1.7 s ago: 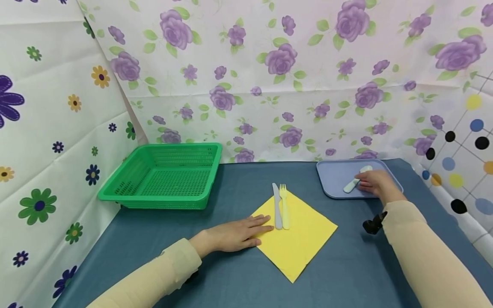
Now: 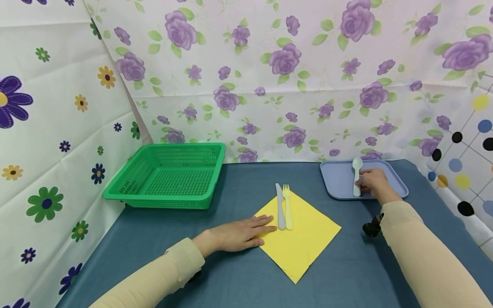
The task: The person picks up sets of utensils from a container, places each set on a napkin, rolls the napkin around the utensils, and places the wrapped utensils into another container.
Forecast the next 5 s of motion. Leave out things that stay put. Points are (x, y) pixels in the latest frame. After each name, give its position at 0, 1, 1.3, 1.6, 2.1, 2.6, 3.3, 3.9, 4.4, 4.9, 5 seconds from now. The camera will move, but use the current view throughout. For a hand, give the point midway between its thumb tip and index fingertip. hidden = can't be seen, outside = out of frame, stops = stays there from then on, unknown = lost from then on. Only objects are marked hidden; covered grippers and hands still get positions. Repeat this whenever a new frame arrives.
pale mint plastic spoon: (357, 177) (345, 174) (335, 176) (324, 183) (315, 188) (305, 193) (298, 201) (297, 204) stops
right hand: (353, 178) (340, 172) (330, 174) (319, 180) (310, 186) (301, 190) (294, 197) (293, 201) stops

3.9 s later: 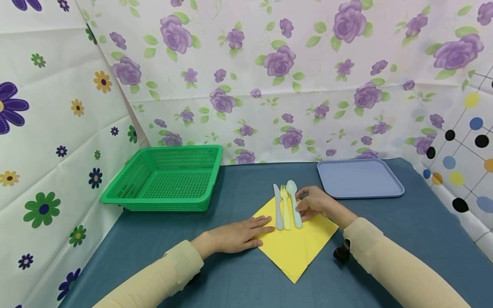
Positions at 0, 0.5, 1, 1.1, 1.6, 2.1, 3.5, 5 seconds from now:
right hand: (290, 201) (289, 203) (289, 204) (288, 204) (289, 205) (290, 205) (299, 194) (303, 240)

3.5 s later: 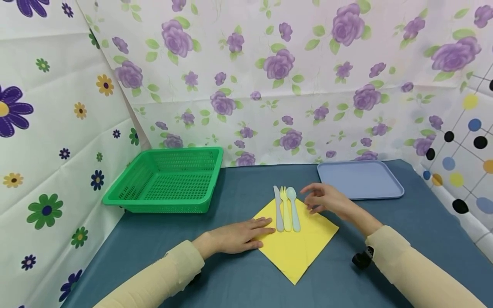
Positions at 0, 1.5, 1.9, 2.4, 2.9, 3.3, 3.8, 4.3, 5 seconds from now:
yellow paper napkin: (295, 234) (295, 234) (295, 234) (295, 234) (293, 234) (292, 234) (291, 233) (290, 232) (289, 225)
left hand: (266, 236) (268, 248) (269, 252) (268, 253) (268, 249) (268, 241) (268, 246) (266, 242) (264, 233)
right hand: (299, 195) (303, 242) (302, 250) (304, 255) (303, 255) (304, 252) (304, 240) (307, 240) (306, 229)

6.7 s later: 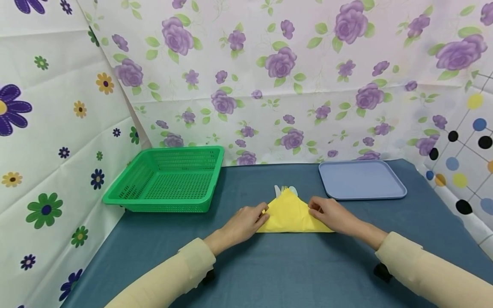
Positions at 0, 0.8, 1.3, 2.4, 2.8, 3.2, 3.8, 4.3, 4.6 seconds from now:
left hand: (266, 213) (267, 208) (282, 224) (284, 218) (285, 216) stops
right hand: (304, 210) (302, 210) (302, 211) (301, 210) (297, 225) (300, 236) (320, 236) (328, 235) (306, 223)

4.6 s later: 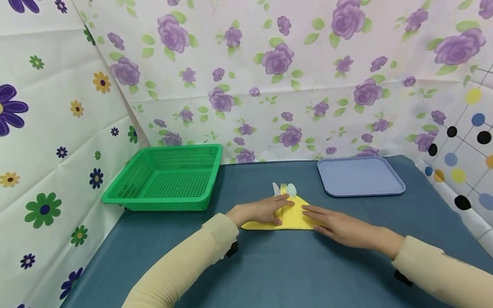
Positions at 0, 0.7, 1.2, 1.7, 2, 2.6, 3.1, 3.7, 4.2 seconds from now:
left hand: (284, 211) (282, 211) (280, 215) (281, 233) (279, 235) (257, 234) (242, 232) (270, 219) (281, 211)
right hand: (304, 220) (292, 217) stops

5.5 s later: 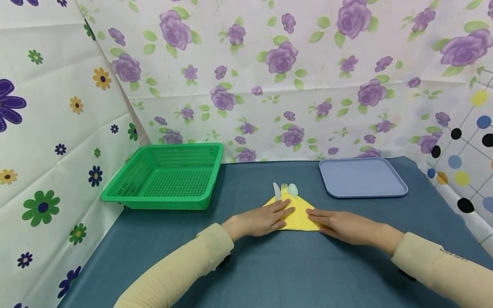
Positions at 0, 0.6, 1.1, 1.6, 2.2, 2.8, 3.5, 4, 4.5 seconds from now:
right hand: (308, 222) (308, 222) (312, 225) (313, 223) (315, 214) (312, 209) (308, 207) (307, 210) (298, 211)

